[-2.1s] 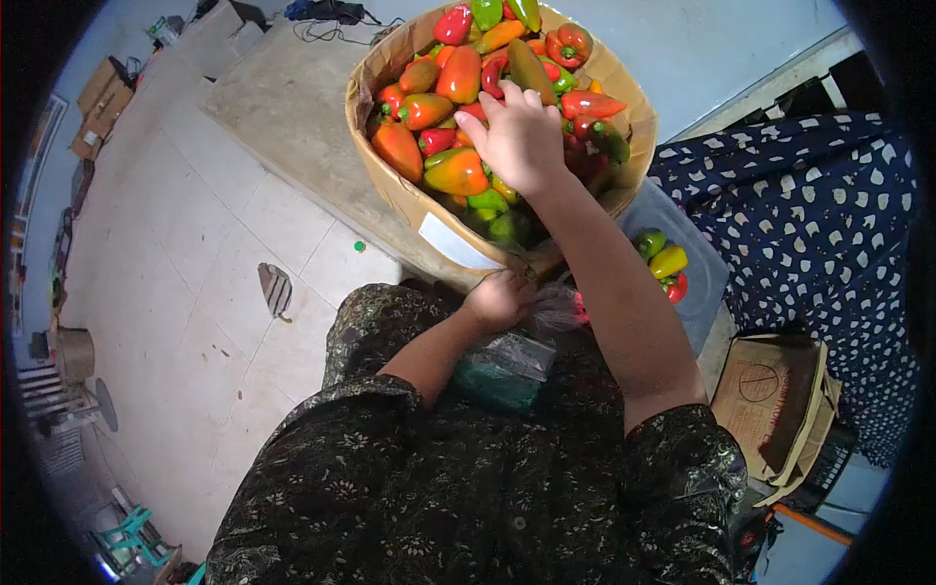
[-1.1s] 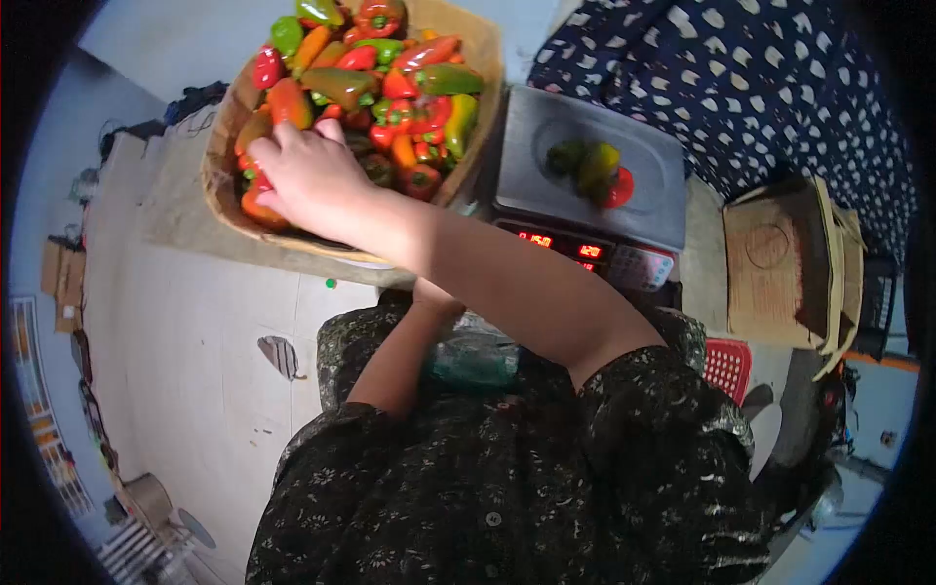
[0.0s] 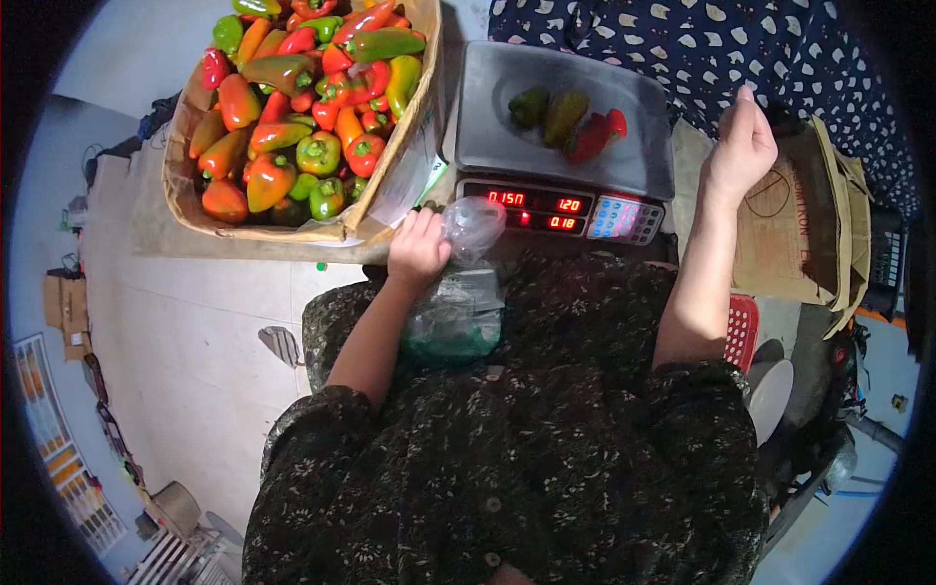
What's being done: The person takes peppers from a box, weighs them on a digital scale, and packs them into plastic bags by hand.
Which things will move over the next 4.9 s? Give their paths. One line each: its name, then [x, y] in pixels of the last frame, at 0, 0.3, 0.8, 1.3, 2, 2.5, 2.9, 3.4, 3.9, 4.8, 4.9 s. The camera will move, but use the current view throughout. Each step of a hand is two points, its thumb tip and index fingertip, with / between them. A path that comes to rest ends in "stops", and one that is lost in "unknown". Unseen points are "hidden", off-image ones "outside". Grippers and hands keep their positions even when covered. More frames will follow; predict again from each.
clear plastic bag: [472, 227] [472, 225] [473, 225] [474, 229] [561, 223] [568, 206] [576, 203] [554, 229] [607, 228] [589, 248] [575, 257]
yellow pepper: [565, 117] [565, 117] [565, 117] [565, 117] [565, 117] [627, 140] [548, 233] [580, 240] [608, 246] [600, 225] [599, 241]
green pepper: [528, 107] [528, 107] [528, 107] [528, 107] [528, 107] [528, 107] [528, 107] [528, 107] [532, 105] [538, 199] [539, 210]
left hand: [444, 242]/[438, 223] [444, 241]/[439, 224] [445, 240]/[440, 224] [448, 248]/[445, 228] [584, 114]/[578, 81] [646, 167]/[649, 111] [566, 262]/[572, 228] [556, 269]/[549, 253] [551, 126]/[555, 99] [567, 267]/[581, 248] [560, 289]/[578, 265]
right hand: [739, 92]/[721, 108] [731, 90]/[715, 115] [721, 87]/[710, 120] [496, 280]/[488, 265] [594, 223]/[577, 202] [600, 212]/[582, 178] [578, 227]/[564, 193] [595, 247]/[578, 223] [613, 205]/[592, 164] [547, 316]/[520, 294] [538, 334]/[521, 321]

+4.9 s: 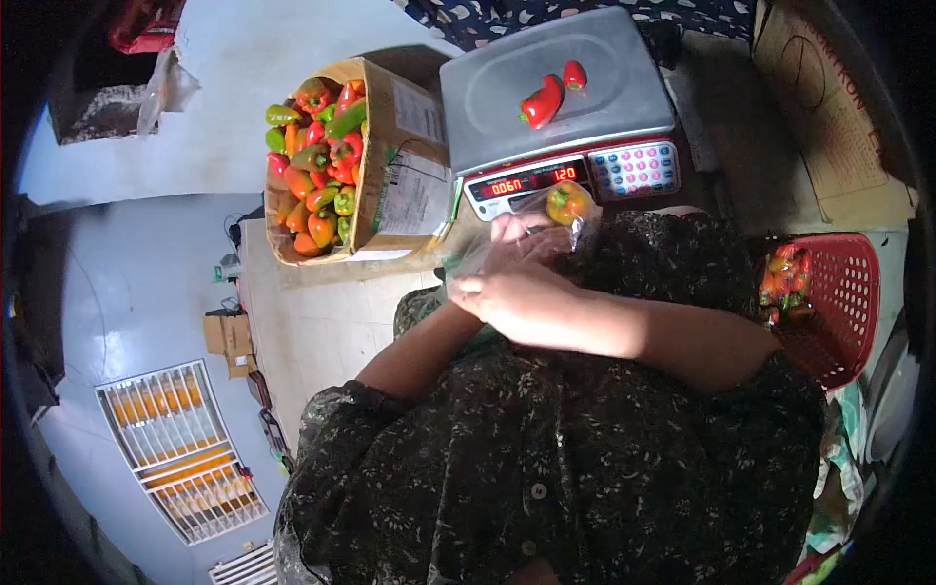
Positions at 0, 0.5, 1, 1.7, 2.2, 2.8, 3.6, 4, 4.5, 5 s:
clear plastic bag: [534, 227] [497, 229] [517, 225] [502, 239] [488, 223] [489, 242] [524, 192] [536, 192] [539, 215] [540, 223]
yellow pepper: [567, 203] [549, 239] [531, 273] hidden hidden hidden [524, 239] [528, 234] [522, 239] [532, 236]
green pepper: [517, 190] [529, 247] [545, 224] [544, 227] hidden hidden [561, 221] [560, 221] [563, 224] [574, 219]
long red pepper: [543, 102] [543, 102] [543, 102] [543, 102] [543, 102] [543, 102] [543, 102] [499, 83] [510, 177] [570, 215]
left hand: [546, 261]/[563, 233] [505, 275]/[526, 235] [540, 213]/[547, 212] [529, 244]/[535, 225] [519, 243]/[525, 222] [530, 238]/[532, 237] [514, 92]/[528, 83] [479, 79]/[489, 62] [488, 175]/[493, 158] [568, 240]/[576, 213]
right hand: [473, 303]/[466, 294] [520, 213]/[471, 191] [525, 200]/[487, 180] [503, 284]/[478, 280] [515, 250]/[484, 240] [519, 230]/[473, 218] [554, 153]/[517, 139] [559, 155]/[520, 126] [547, 163]/[515, 130] [483, 285]/[453, 266]

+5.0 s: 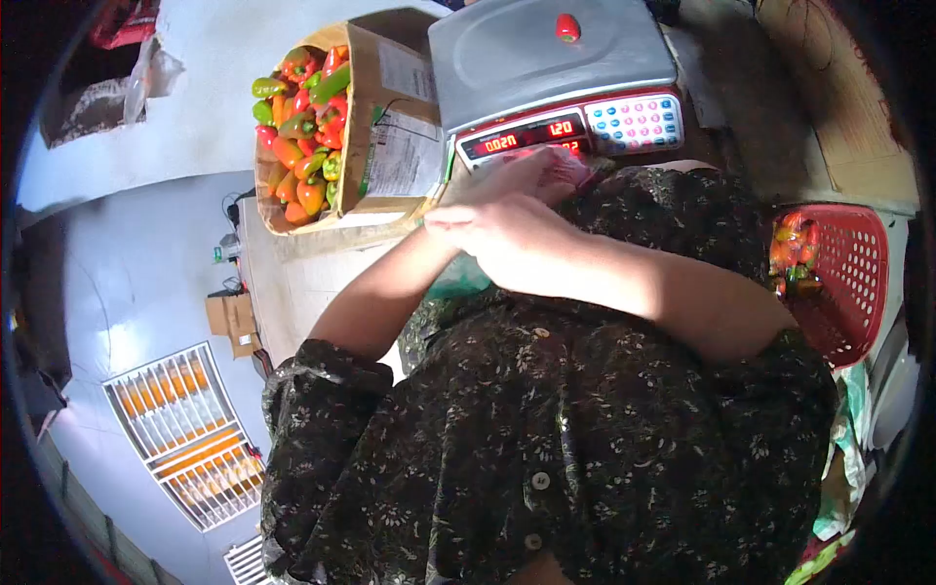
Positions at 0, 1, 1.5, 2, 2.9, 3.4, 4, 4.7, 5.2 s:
clear plastic bag: [534, 175] [558, 124] [563, 135] [522, 149] [509, 161] [486, 133] [540, 169] [538, 193] [547, 257]
small red pepper: [567, 28] [568, 27] [544, 91] [544, 181] [536, 197] [530, 238] [486, 257] [479, 246] [503, 240]
yellow pepper: [525, 189] [548, 180] [550, 175] [532, 193] [522, 190] [500, 237] [459, 277] [443, 237] [456, 240]
green pepper: [570, 171] [594, 159] [593, 160] [583, 174] [574, 177] [579, 206] [547, 280] [512, 271] hidden
long red pepper: [567, 170] [572, 140] [572, 135] [561, 158] [557, 155] [550, 187] [555, 248] [539, 258] hidden
left hand: [565, 195]/[573, 166] [570, 46]/[572, 30] [543, 80]/[558, 83] [527, 178]/[530, 166] [471, 210]/[441, 138] [520, 160]/[527, 138] [526, 150]/[518, 107] [453, 154]/[469, 153] [425, 200]/[520, 207]
right hand: [473, 240]/[440, 222] [580, 73]/[536, 51] [555, 76]/[515, 31] [539, 118]/[478, 82] [523, 116]/[490, 118] [532, 189]/[493, 108] [486, 223]/[488, 222] [472, 194]/[478, 180] [479, 180]/[501, 178]

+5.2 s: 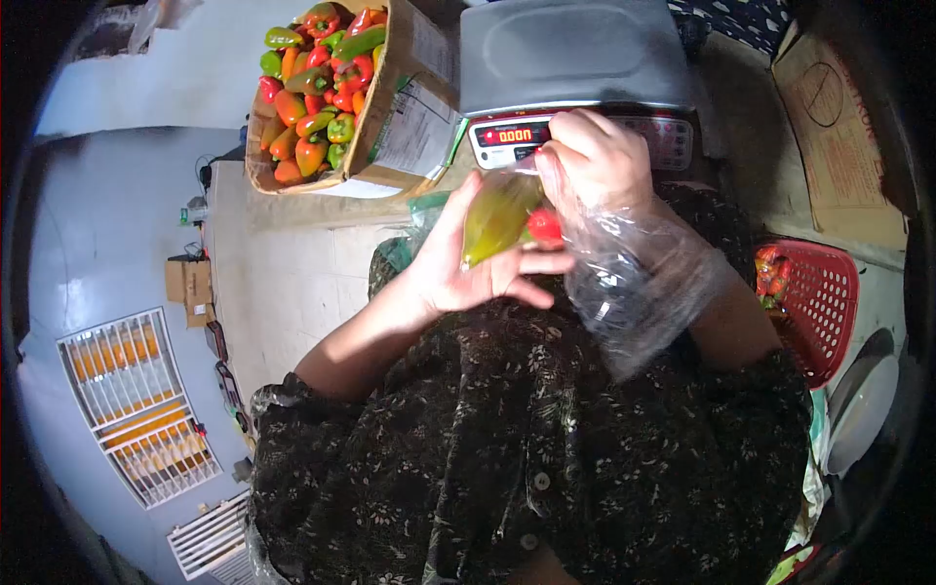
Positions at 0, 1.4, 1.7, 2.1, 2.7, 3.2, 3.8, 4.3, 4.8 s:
clear plastic bag: [585, 249] [592, 167] [572, 166] [589, 173] [503, 249] [518, 271] [540, 274] [441, 203] [545, 257]
yellow pepper: [494, 218] [557, 193] [509, 115] [551, 202] [539, 305] [535, 307] [547, 298] [413, 211] [563, 278]
green pepper: hidden [498, 163] [507, 233] hidden hidden hidden hidden hidden hidden
long red pepper: hidden [518, 126] [547, 182] hidden hidden hidden hidden [459, 155] [507, 246]
left hand: [470, 171]/[557, 197] [487, 187]/[519, 188] [493, 204]/[507, 198] [518, 236]/[522, 180] [389, 145]/[404, 156] [468, 177]/[472, 152] [492, 254]/[489, 246] [476, 225]/[495, 241] [490, 228]/[494, 213]
right hand: [533, 161]/[556, 164] [563, 104]/[540, 127] [559, 125]/[541, 140] [550, 127]/[539, 146] [509, 258]/[515, 267] [513, 253]/[530, 280] [534, 231]/[499, 242] [497, 261]/[464, 181] [555, 178]/[524, 232]

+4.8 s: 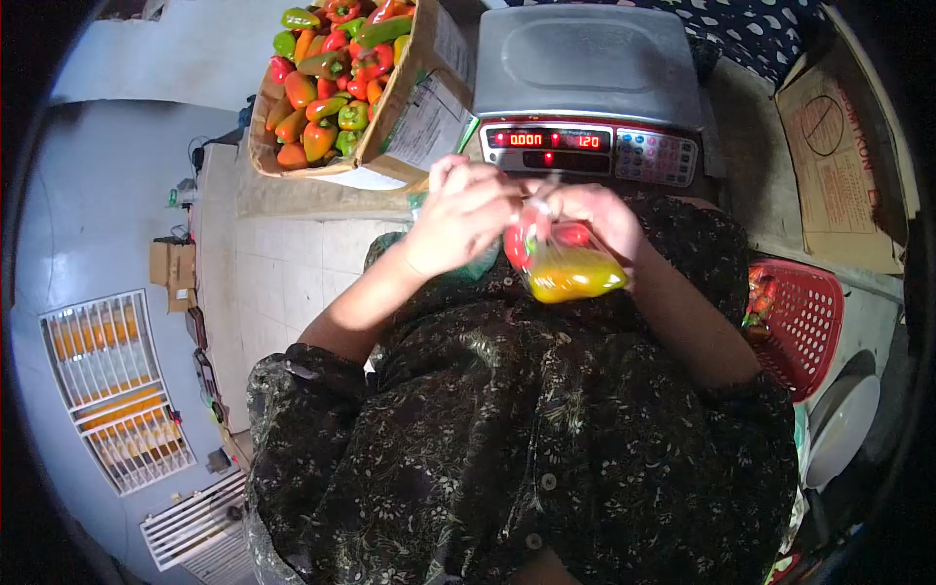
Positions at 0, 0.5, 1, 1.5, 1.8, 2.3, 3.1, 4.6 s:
clear plastic bag: [560, 256] [482, 176] [537, 246] [539, 334] [538, 248] [522, 205] [536, 193] [553, 185]
yellow pepper: [576, 278] [470, 199] [471, 256] [471, 317] [503, 250] [545, 160] [554, 155] hidden
green pepper: hidden [459, 161] [505, 272] [550, 393] hidden hidden hidden hidden
long red pepper: [524, 243] [482, 143] [540, 261] [588, 326] [550, 258] [512, 230] [528, 228] [560, 184]
left hand: [506, 224]/[511, 210] [530, 221]/[543, 233] [507, 205]/[494, 207] [523, 246]/[532, 235] [493, 208]/[488, 203] [496, 197]/[493, 183] [513, 194]/[526, 202] [521, 203]/[523, 188]
right hand: [578, 180]/[544, 230] [575, 170]/[509, 159] [582, 154]/[532, 200] [622, 160]/[535, 249] [584, 174]/[525, 202] [528, 253]/[526, 204] [528, 225]/[528, 183] [529, 260]/[532, 205]

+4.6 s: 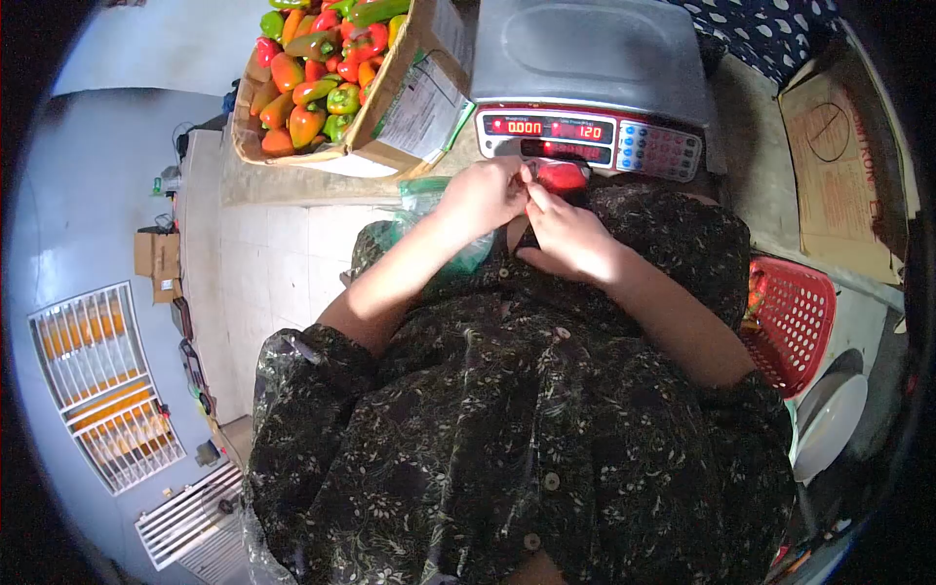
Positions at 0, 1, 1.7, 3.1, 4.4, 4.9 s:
clear plastic bag: [553, 175] [554, 186] [555, 180] [524, 209] [512, 263] [520, 252]
yellow pepper: hidden hidden hidden [517, 228] [512, 271] [520, 261]
left hand: [520, 194]/[521, 178] [518, 216]/[515, 194] [522, 211]/[523, 193] [528, 184]/[536, 183] [489, 220]/[495, 258] [454, 130]/[432, 89]
right hand: [527, 253]/[531, 195] [530, 236]/[524, 214] [537, 234]/[536, 220] [524, 193]/[519, 155] [510, 234]/[510, 239] [507, 215]/[510, 224]

